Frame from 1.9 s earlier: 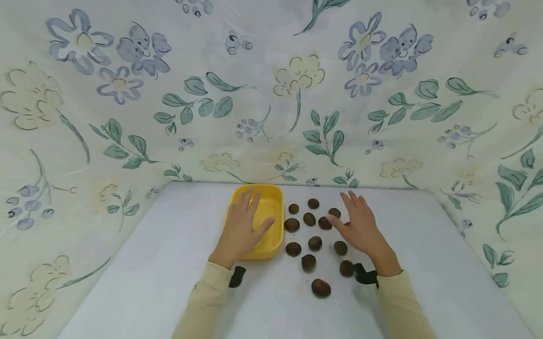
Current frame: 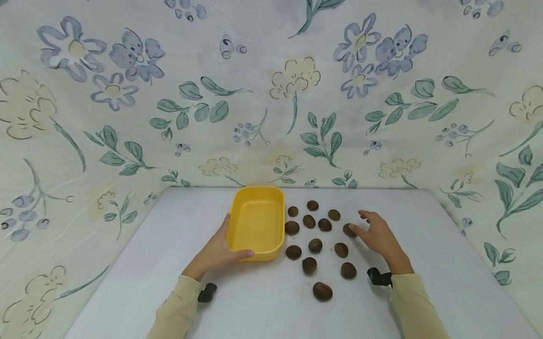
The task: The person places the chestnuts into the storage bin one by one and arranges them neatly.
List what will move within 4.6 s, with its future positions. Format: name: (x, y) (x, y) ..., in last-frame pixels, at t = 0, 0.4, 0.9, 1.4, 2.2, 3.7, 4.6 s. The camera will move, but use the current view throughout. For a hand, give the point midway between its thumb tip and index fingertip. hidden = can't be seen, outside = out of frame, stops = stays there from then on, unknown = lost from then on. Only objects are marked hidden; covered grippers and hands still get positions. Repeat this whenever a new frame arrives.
brown chestnut: (350, 230) (350, 230) (350, 228) (350, 228) (349, 226) (324, 221) (288, 215)
right hand: (340, 218) (339, 223) (337, 228) (336, 229) (335, 226) (310, 221) (277, 215)

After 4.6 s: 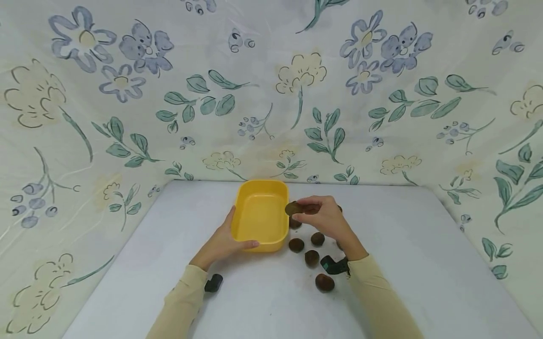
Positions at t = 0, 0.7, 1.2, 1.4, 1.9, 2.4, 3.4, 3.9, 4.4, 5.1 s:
brown chestnut: (293, 209) (267, 214) (256, 219) (252, 221) (246, 226) (245, 233) (245, 237) stops
right hand: (281, 209) (256, 214) (244, 218) (241, 220) (234, 225) (232, 233) (233, 237) (235, 226) (262, 211) (321, 222)

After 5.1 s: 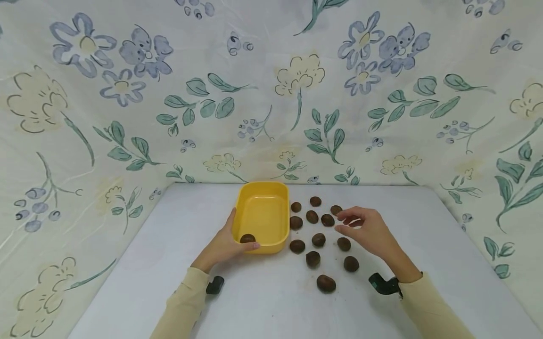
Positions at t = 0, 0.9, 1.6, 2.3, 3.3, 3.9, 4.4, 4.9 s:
brown chestnut: (350, 264) (350, 264) (351, 265) (351, 265) (336, 244) (319, 234) (304, 226) (290, 222)
right hand: (321, 223) (340, 259) (336, 265) (333, 264) (322, 244) (304, 233) (291, 226) (277, 222)

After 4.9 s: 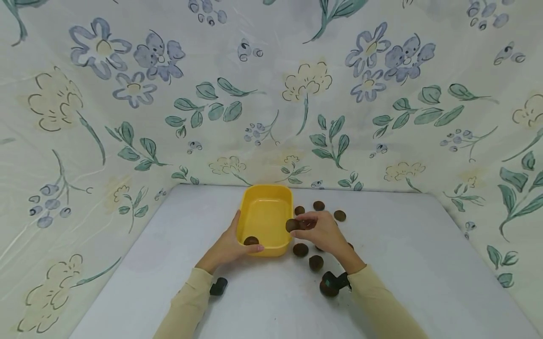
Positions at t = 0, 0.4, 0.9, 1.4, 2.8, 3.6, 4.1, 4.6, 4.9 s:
brown chestnut: (293, 226) (281, 222) (270, 222) (260, 224) (253, 227) stops
right hand: (279, 226) (267, 223) (256, 222) (246, 223) (239, 226) (239, 229) (239, 231) (240, 230) (242, 222)

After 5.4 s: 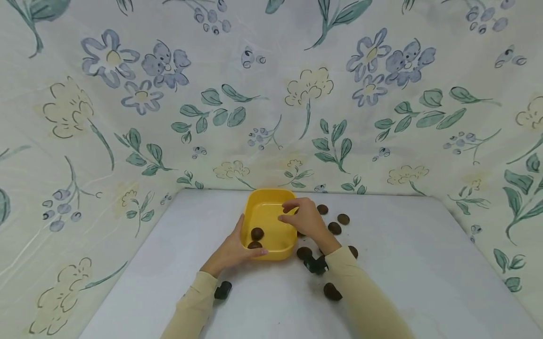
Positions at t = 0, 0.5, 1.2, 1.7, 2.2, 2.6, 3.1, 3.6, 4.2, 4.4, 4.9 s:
brown chestnut: (352, 252) (352, 252) (352, 252) (352, 252) (350, 252) (351, 251) (351, 251) (350, 250) (347, 245) (344, 242) (337, 237)
right hand: (267, 212) (305, 214) (334, 231) (334, 242) (335, 249) (335, 251) (337, 252) (336, 251) (333, 245) (331, 243) (323, 239)

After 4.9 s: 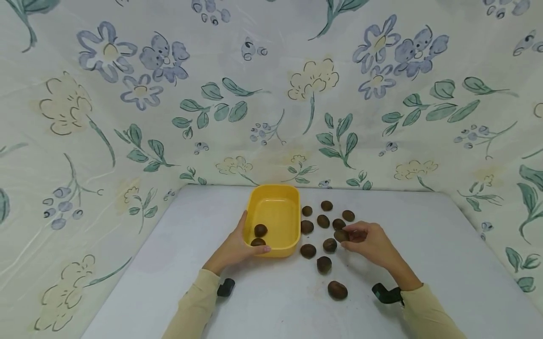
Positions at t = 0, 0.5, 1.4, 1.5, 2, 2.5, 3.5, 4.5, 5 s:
brown chestnut: (341, 235) (320, 227) (288, 222) (286, 221) (276, 221) (274, 225) (275, 229) (274, 233) (274, 233)
right hand: (327, 237) (308, 228) (277, 222) (274, 221) (264, 221) (261, 227) (262, 231) (264, 235) (261, 229)

